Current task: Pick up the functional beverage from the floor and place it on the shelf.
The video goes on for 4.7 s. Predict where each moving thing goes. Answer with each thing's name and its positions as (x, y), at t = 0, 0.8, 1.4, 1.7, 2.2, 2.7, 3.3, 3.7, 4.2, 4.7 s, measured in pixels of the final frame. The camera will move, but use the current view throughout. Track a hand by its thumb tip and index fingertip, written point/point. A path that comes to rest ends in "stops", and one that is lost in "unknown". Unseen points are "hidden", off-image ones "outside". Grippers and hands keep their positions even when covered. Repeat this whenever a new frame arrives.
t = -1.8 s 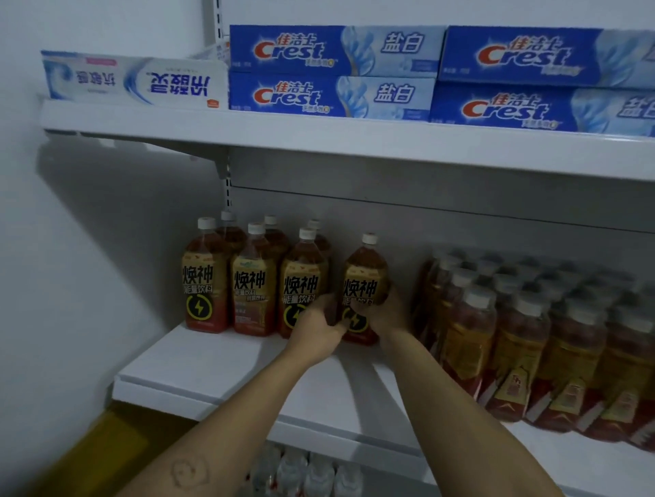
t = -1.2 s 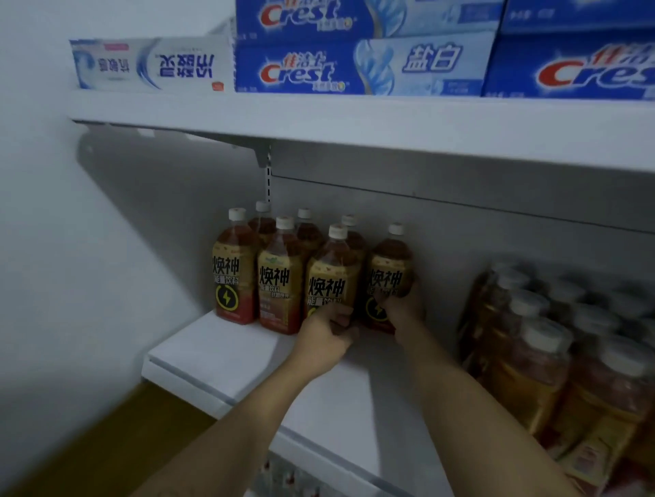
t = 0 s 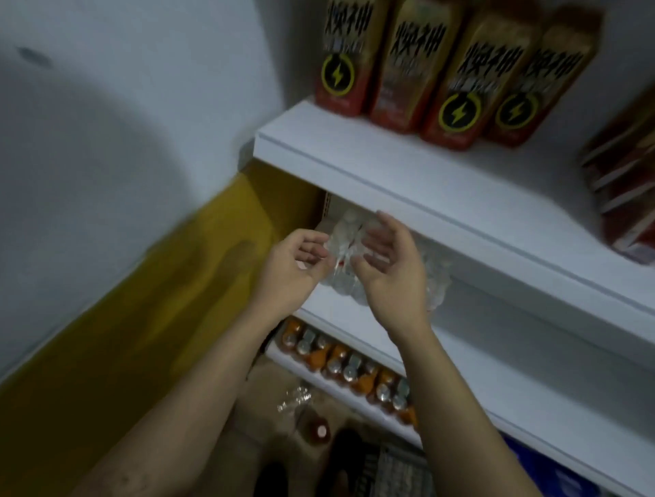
gold-labeled energy drink bottle: (317, 429) (317, 429) (317, 429) (317, 428) (319, 429) (321, 423) (356, 418) (450, 380) outside (603, 158)
left hand: (333, 262)/(329, 242) (303, 401)/(299, 392) (303, 427)/(300, 415) (309, 431)/(305, 418) (307, 441)/(302, 416) (335, 447)/(310, 391) (353, 433)/(345, 362) (442, 383)/(435, 276) outside/(627, 68) (649, 187)/(587, 74)
right hand: (356, 257)/(375, 217) (318, 415)/(327, 404) (320, 438)/(327, 426) (315, 436)/(324, 419) (325, 432)/(330, 432) (331, 414)/(322, 409) (368, 370)/(358, 380) (525, 292)/(488, 305) outside outside

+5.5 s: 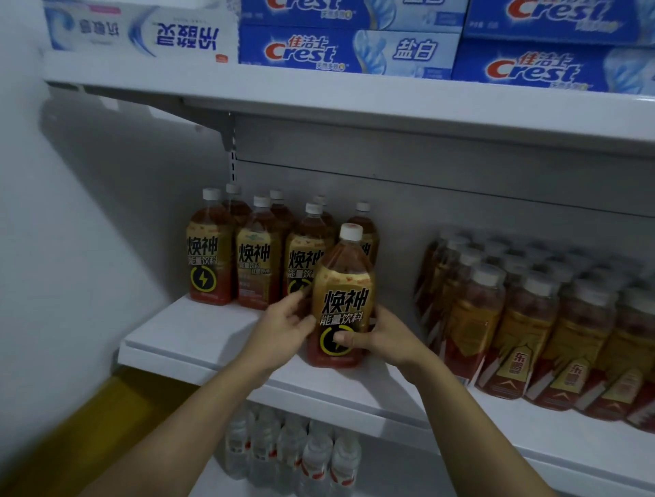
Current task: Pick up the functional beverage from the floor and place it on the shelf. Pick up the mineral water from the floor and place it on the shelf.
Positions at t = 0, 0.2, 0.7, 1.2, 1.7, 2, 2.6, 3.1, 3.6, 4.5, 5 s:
gold-labeled energy drink bottle: (342, 300) (349, 292) (362, 271) (356, 264) (354, 271) stops
left hand: (322, 321)/(322, 289) (345, 313)/(334, 283) (327, 298)/(319, 286) (334, 305)/(331, 295) (360, 397)/(363, 364) outside unknown
right hand: (334, 341)/(346, 305) (339, 332)/(356, 303) (350, 301)/(371, 279) (335, 307)/(379, 283) (377, 395)/(407, 358) outside unknown

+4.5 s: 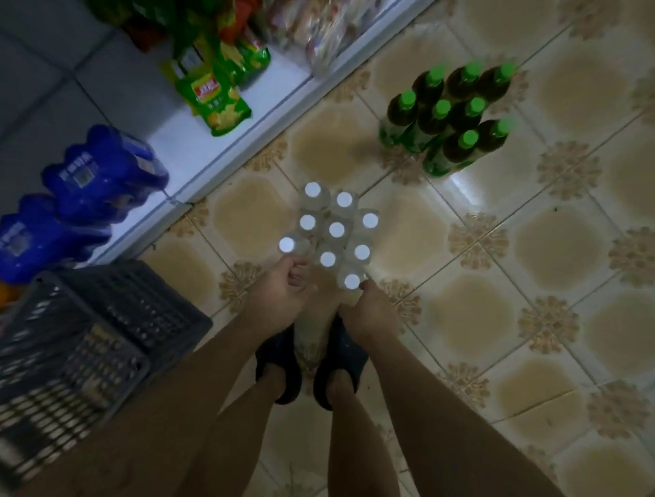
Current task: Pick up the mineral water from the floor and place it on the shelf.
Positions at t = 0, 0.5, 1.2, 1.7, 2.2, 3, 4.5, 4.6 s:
clear mineral water bottle: (349, 283) (347, 278) (188, 336) hidden hidden hidden outside outside
left hand: (311, 286)/(308, 264) (319, 285)/(319, 266) (145, 429)/(136, 275) unknown
right hand: (342, 304)/(359, 287) (340, 283)/(352, 277) (110, 370)/(129, 314) unknown

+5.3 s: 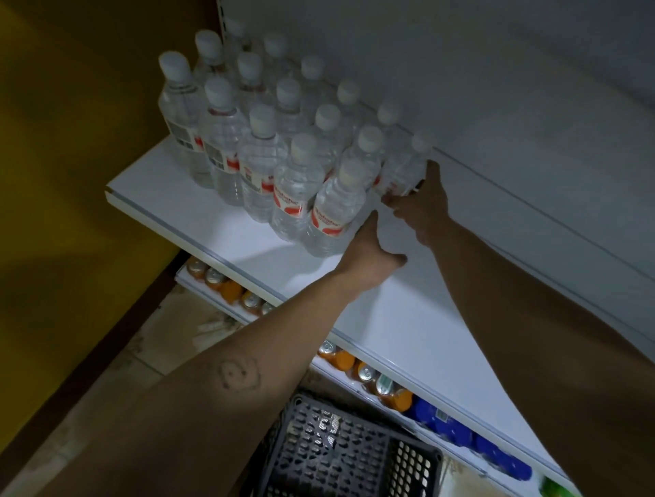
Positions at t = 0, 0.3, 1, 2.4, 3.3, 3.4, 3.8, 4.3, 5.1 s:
clear mineral water bottle: (404, 171) (392, 182) stops
left hand: (405, 259)/(373, 215) (403, 293)/(380, 242) outside outside outside outside outside outside unknown
right hand: (375, 201)/(414, 165) (391, 252)/(430, 215) outside outside outside outside outside outside unknown

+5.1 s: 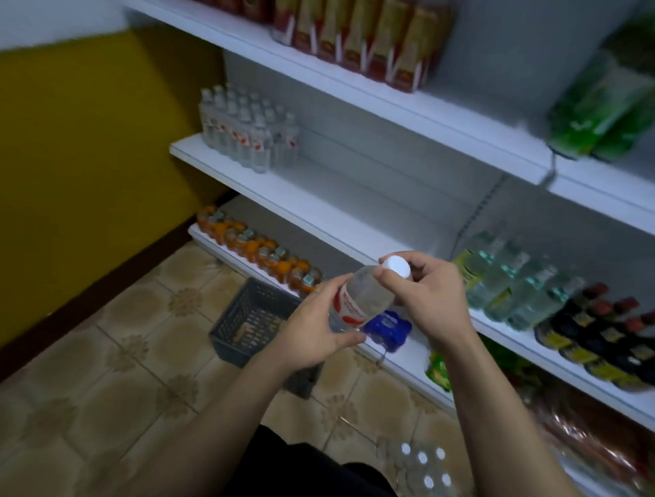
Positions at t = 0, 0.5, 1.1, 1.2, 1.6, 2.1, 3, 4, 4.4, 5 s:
clear mineral water bottle: (362, 298) (179, 219) (199, 183) (212, 178) (235, 159) (245, 136) (281, 138) (280, 144) stops
left hand: (369, 333)/(357, 272) (196, 246)/(187, 212) (212, 198)/(204, 175) (224, 192)/(214, 171) (247, 170)/(234, 152) (245, 147)/(240, 135) (261, 143)/(259, 138) (252, 137)/(255, 129) (244, 155)/(251, 143) (291, 302)/(318, 284)
right hand: (376, 270)/(378, 269) (179, 186)/(191, 171) (181, 166)/(210, 161) (199, 163)/(223, 158) (228, 138)/(244, 134) (231, 124)/(248, 120) (272, 134)/(281, 135) (254, 133)/(274, 129) (247, 155)/(268, 147) (297, 314)/(337, 324)

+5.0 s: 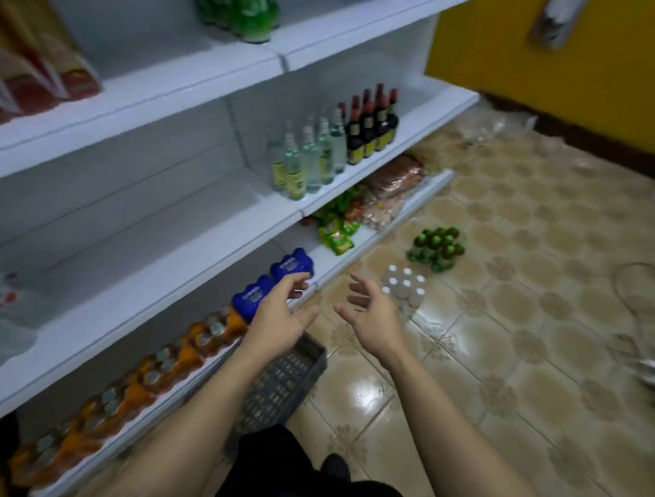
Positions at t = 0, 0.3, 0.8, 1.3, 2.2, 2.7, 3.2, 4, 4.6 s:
clear mineral water bottle: hidden (383, 297) (383, 297) (383, 297) (384, 282) (350, 254) (249, 271) (95, 290) (16, 301)
left hand: (318, 309)/(311, 276) (378, 292)/(371, 262) (411, 237)/(405, 224) (402, 268)/(395, 265) (391, 271)/(387, 269) (363, 227)/(354, 222) (244, 245)/(228, 240) (114, 278)/(84, 293) (44, 331)/outside
right hand: (333, 306)/(349, 273) (396, 292)/(409, 268) (418, 245)/(424, 235) (414, 273)/(413, 272) (403, 279)/(400, 274) (353, 263)/(344, 254) (253, 281)/(238, 263) (83, 285)/(67, 270) (4, 318)/(10, 295)

